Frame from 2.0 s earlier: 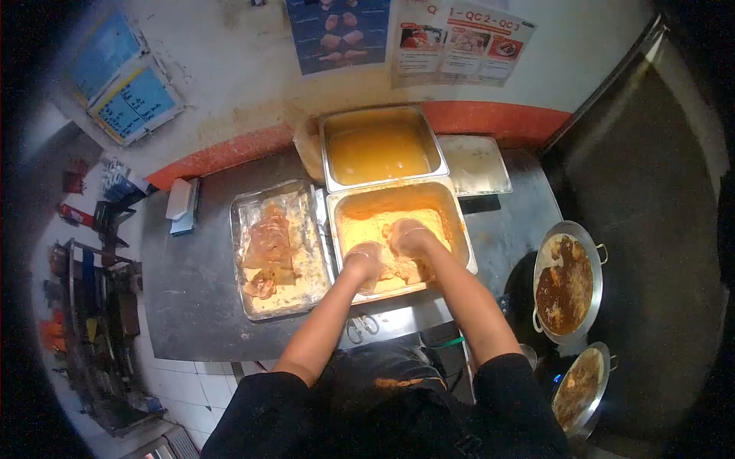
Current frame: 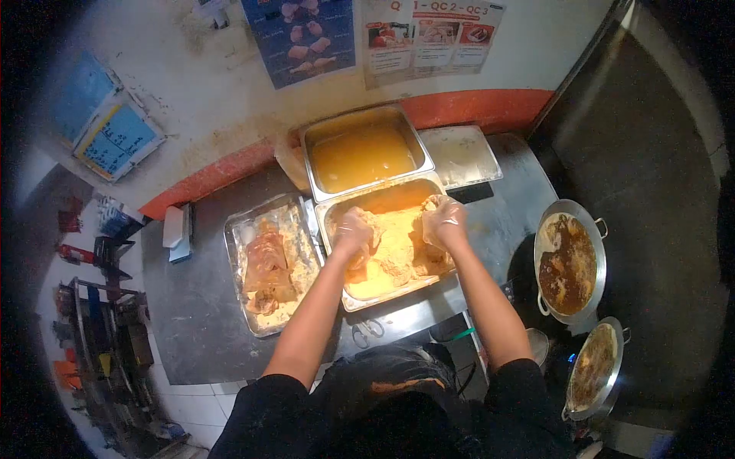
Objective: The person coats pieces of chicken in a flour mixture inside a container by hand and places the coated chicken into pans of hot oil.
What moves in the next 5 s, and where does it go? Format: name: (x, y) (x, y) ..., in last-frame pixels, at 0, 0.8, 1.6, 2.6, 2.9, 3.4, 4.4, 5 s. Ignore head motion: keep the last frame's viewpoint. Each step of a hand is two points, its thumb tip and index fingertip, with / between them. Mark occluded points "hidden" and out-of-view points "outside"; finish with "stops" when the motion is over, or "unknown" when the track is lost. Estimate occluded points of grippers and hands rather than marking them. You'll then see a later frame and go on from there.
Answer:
flour-coated chicken piece: (434, 218) (403, 237) (405, 234) (410, 231) (411, 236) (544, 255) (598, 391) hidden
flour-coated chicken piece: (365, 227) (366, 233) (360, 225) (373, 226) (379, 228) (344, 240) hidden (632, 363)
left hand: (366, 232)/(365, 228) (372, 225)/(368, 228) (380, 228)/(380, 221) (376, 222)/(377, 219) (383, 226)/(383, 221) (363, 245)/(362, 236) (536, 273)/(531, 265) (627, 356)/(631, 349)
right hand: (427, 213)/(431, 205) (405, 220)/(404, 218) (394, 228)/(394, 226) (408, 222)/(408, 218) (407, 229)/(405, 227) (557, 262)/(555, 254) (601, 396)/(600, 396) outside

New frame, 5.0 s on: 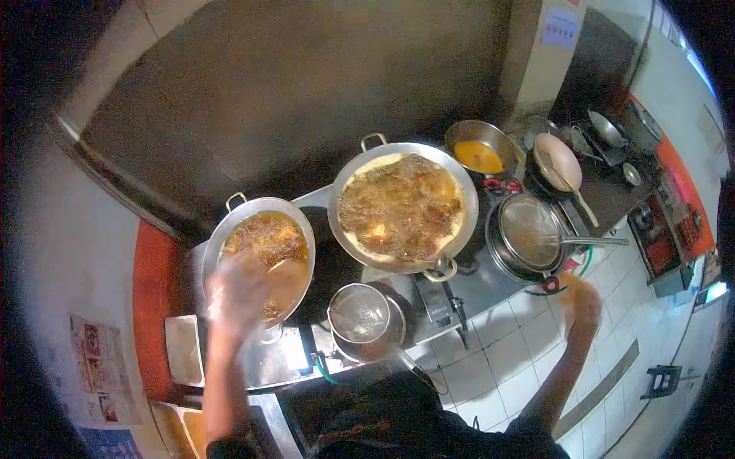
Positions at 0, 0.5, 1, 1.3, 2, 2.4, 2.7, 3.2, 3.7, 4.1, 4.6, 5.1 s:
flour-coated chicken piece: (273, 281) (436, 215) (442, 223) hidden hidden hidden hidden hidden hidden hidden hidden hidden
flour-coated chicken piece: hidden hidden hidden hidden hidden (213, 427) (212, 436) (221, 438) (207, 444) (205, 445) (198, 451) (211, 452)
flour-coated chicken piece: hidden hidden hidden hidden hidden outside outside outside (212, 456) (213, 454) (210, 457) outside
left hand: (268, 287)/(260, 278) (439, 196)/(438, 194) (405, 228)/(406, 207) (211, 382)/(193, 359) (233, 452)/(234, 450) (233, 453)/(232, 455) (229, 458)/(224, 458) outside (213, 457)/(215, 456) (211, 455)/(216, 453) (208, 457)/(214, 457) outside
right hand: (575, 282)/(569, 280) (552, 405)/(546, 404) (543, 378)/(544, 371) (395, 340)/(387, 324) (228, 436)/(225, 429) (219, 435)/(218, 429) (204, 434)/(208, 431) (219, 442)/(222, 440) (207, 447)/(208, 442) (207, 451)/(205, 445) (195, 454)/(196, 450) (202, 445)/(199, 440)

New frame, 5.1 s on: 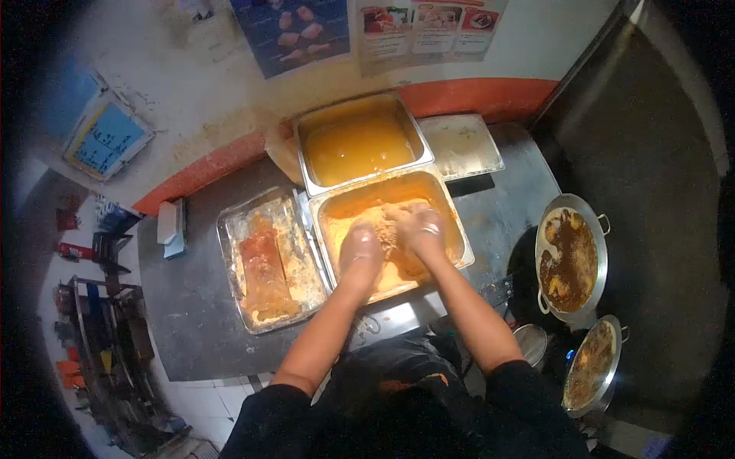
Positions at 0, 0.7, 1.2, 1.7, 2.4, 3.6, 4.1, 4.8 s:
flour-coated chicken piece: (393, 227) (639, 309) (622, 362) (608, 348) hidden hidden hidden hidden
flour-coated chicken piece: (363, 233) (331, 242) hidden hidden (639, 333) hidden hidden hidden
left hand: (374, 235)/(370, 232) (345, 241)/(335, 236) (395, 252)/(384, 249) (487, 299)/(477, 287) (631, 342)/(641, 331) (604, 337)/(612, 326) (383, 253)/(378, 234) (350, 265)/(354, 251)
right hand: (405, 217)/(408, 209) (653, 314)/(655, 304) (631, 360)/(631, 360) (618, 348)/(618, 348) (614, 458)/(618, 455) outside/(562, 456) (524, 325)/(521, 303) (398, 242)/(403, 240)

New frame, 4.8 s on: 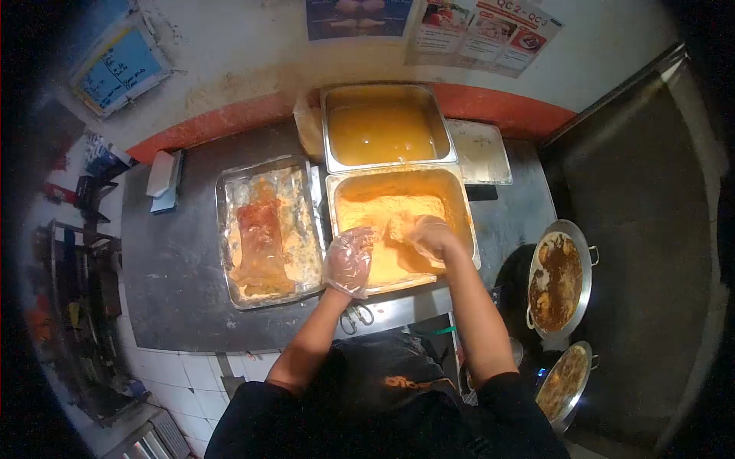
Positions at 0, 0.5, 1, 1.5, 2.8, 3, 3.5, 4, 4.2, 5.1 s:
flour-coated chicken piece: (402, 228) (415, 210) (414, 212) (407, 218) (589, 352) (574, 400) (571, 404) hidden hidden hidden
left hand: (365, 251)/(372, 237) (367, 251)/(374, 236) (367, 252)/(374, 235) (368, 252)/(374, 236) (366, 246)/(366, 234) (368, 243)/(369, 225) (463, 283)/(463, 264) (478, 287)/(485, 268) (456, 282)/(467, 262) (233, 280)/(230, 265)
right hand: (409, 236)/(412, 234) (413, 209)/(419, 196) (412, 211)/(418, 207) (420, 207)/(424, 209) (593, 361)/(596, 362) (581, 401)/(578, 404) (577, 406)/(577, 406) (592, 400)/(593, 399) (614, 392)/(617, 388) (358, 324)/(353, 309)

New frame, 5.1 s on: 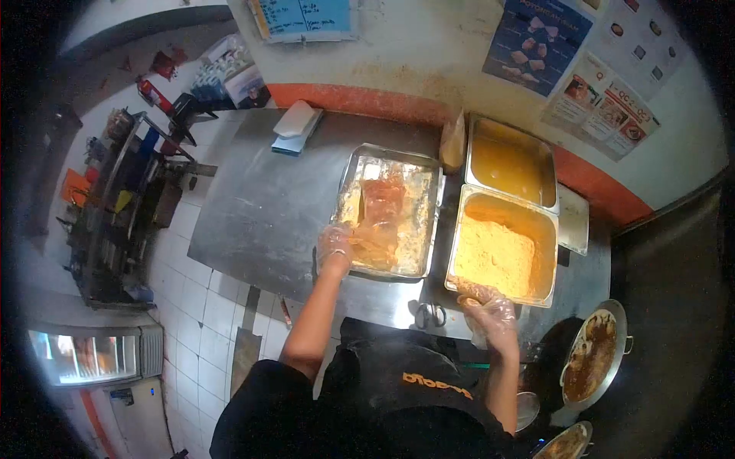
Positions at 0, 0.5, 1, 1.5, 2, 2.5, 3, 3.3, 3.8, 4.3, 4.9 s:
raw pink chicken piece: (345, 238) (342, 248) (459, 236) (495, 241) (504, 241) (503, 242) (499, 231) (498, 234) (505, 243) (513, 243) (504, 239)
left hand: (343, 235)/(345, 221) (339, 257)/(328, 241) (439, 254)/(430, 233) (468, 253)/(462, 237) (485, 246)/(488, 234) (484, 248)/(486, 236) (484, 240)/(484, 230) (485, 244)/(481, 234) (493, 250)/(495, 243) (506, 245)/(504, 235) (478, 228)/(489, 212)
right hand: (469, 302)/(466, 290) (478, 285)/(473, 276) (466, 255)/(465, 236) (501, 252)/(502, 241) (510, 253)/(504, 239) (514, 248)/(515, 241) (480, 277)/(482, 272) (512, 255)/(512, 249) (512, 247)/(513, 237) (509, 253)/(512, 239) (508, 247)/(511, 243)

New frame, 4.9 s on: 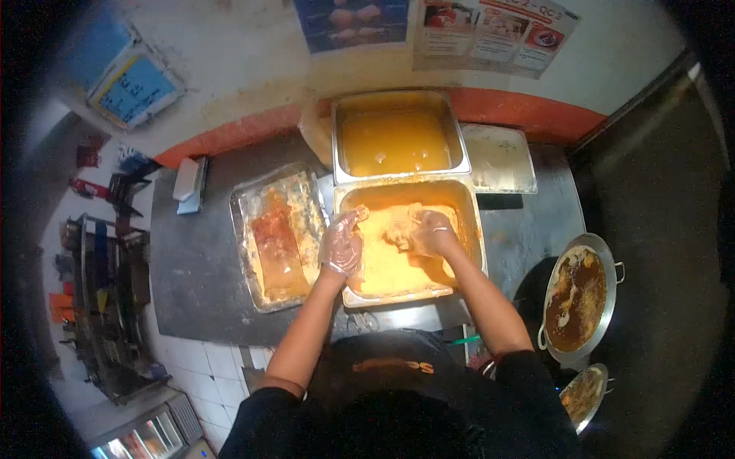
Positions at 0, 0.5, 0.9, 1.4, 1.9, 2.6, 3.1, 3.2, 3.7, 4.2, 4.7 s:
raw pink chicken piece: (403, 228) (402, 233) (409, 200) (399, 147) (382, 137) (391, 212) (393, 255) (393, 255) (400, 251) (398, 248) (397, 245)
left hand: (355, 236)/(362, 213) (357, 239)/(364, 220) (357, 239)/(366, 220) (360, 241)/(367, 220) (360, 240)/(367, 220) (354, 237)/(354, 212) (386, 232)/(385, 227) (388, 225)/(389, 222) (391, 249)/(392, 252) (380, 239)/(378, 230) (379, 225)/(382, 221)
right hand: (413, 233)/(417, 226) (416, 229)/(419, 223) (433, 194)/(436, 184) (399, 138)/(404, 138) (400, 128)/(403, 127) (416, 205)/(413, 193) (406, 232)/(409, 231) (408, 230)/(408, 231) (414, 243)/(410, 249) (422, 235)/(420, 239) (413, 228)/(411, 233)

